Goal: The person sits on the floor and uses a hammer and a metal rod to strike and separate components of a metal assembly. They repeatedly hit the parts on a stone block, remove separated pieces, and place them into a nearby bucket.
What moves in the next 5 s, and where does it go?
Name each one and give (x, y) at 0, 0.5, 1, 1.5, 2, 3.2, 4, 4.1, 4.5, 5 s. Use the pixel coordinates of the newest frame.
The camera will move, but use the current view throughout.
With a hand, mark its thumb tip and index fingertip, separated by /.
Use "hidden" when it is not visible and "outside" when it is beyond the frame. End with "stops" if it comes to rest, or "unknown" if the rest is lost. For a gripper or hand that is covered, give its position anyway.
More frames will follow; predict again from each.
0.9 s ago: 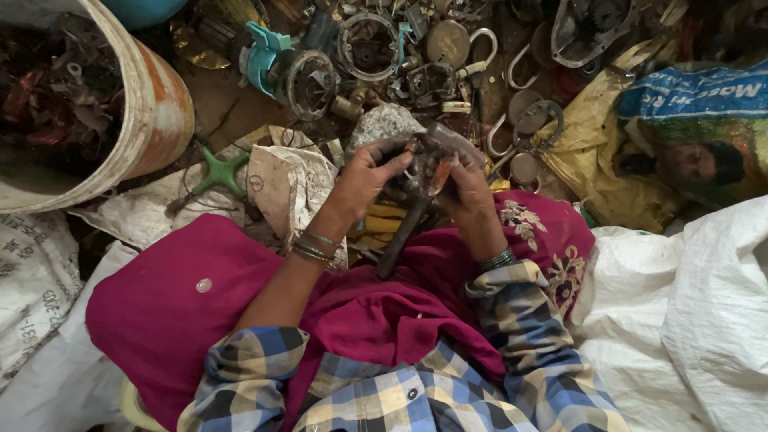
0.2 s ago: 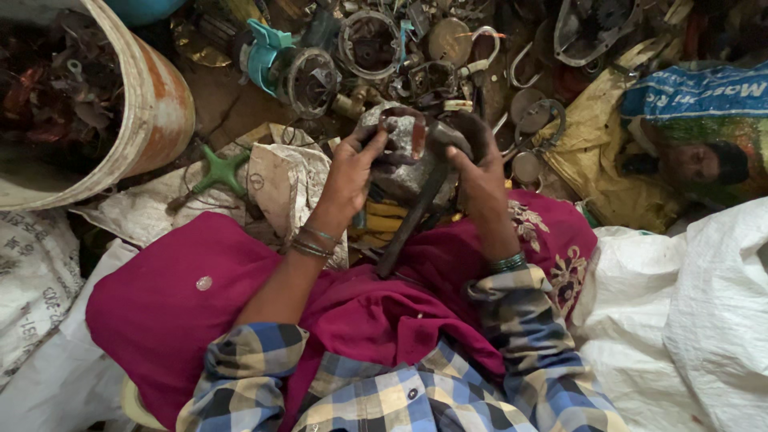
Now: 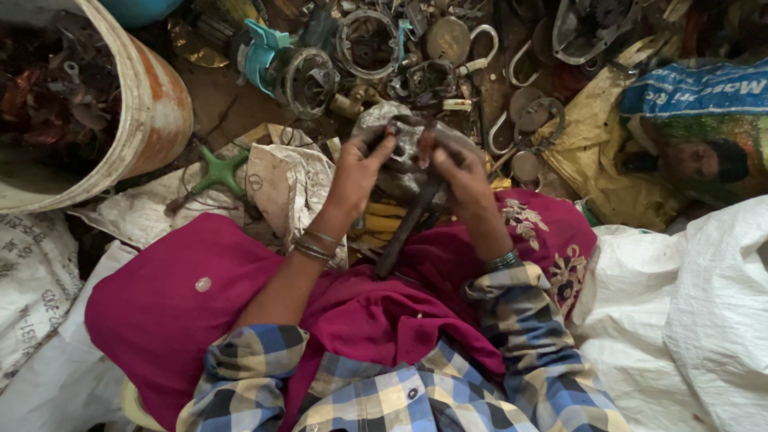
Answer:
small metal part with copper coil: (413, 144) (410, 155) (436, 174) (423, 163) (432, 159) hidden hidden hidden hidden hidden
small dark curved metal piece: hidden hidden (354, 123) (389, 173) (352, 160) (493, 162) (476, 156) (468, 155) (448, 161) (454, 160)
grey metal motor housing with round rim: (305, 82) (305, 82) (305, 82) (305, 82) (305, 82) (305, 82) (305, 82) (305, 82) (306, 79) (335, 70)
left hand: (393, 138)/(398, 132) (415, 155)/(405, 121) (358, 115)/(360, 110) (409, 185)/(410, 177) (381, 163)/(382, 157) (101, 132)/(74, 116) (298, 104)/(259, 63) (298, 100)/(258, 61) (299, 92)/(273, 73) (298, 84)/(287, 64)
right hand: (435, 151)/(427, 141) (427, 157)/(420, 149) (442, 159)/(431, 157) (427, 165)/(419, 161) (442, 154)/(432, 143) (476, 156)/(468, 152) (466, 154)/(460, 147) (457, 156)/(457, 148) (438, 163)/(438, 152) (440, 162)/(441, 142)

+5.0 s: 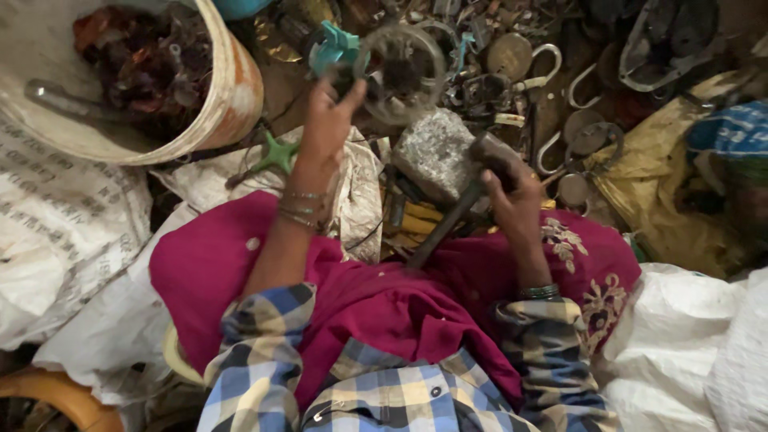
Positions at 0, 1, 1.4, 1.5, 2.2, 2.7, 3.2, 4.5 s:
grey metal motor housing with round rim: (396, 74) (520, 196) (500, 193) (492, 175) (469, 173) (452, 161) (445, 144) (471, 167)
teal plastic housing: (332, 50) (349, 64) stops
left hand: (361, 84)/(353, 64) (460, 203)/(473, 170) (459, 190)/(468, 145) (462, 190)/(465, 127) (458, 217)/(458, 124) (437, 149)/(442, 131) (404, 123)/(438, 125) (433, 161)/(443, 152)
right hand: (485, 172)/(488, 153) (484, 187)/(498, 154) (480, 190)/(502, 149) (489, 186)/(509, 144) (464, 195)/(500, 146) (520, 179)/(528, 144) (482, 188)/(493, 152) (503, 175)/(503, 157)

